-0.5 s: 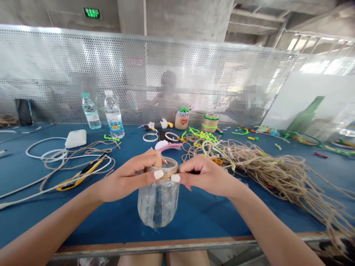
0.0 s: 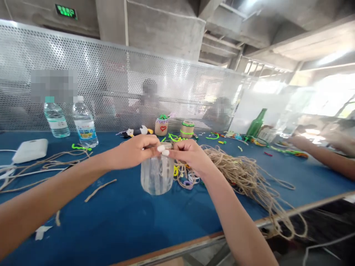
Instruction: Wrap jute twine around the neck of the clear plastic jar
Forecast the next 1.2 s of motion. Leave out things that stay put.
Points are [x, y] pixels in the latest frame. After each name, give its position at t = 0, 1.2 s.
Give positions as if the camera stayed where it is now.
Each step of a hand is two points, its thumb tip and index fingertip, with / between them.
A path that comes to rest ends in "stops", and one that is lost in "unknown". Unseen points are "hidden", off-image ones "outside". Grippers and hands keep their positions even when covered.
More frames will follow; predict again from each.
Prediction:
right hand: [162, 156]/[184, 159] [165, 152]/[176, 159]

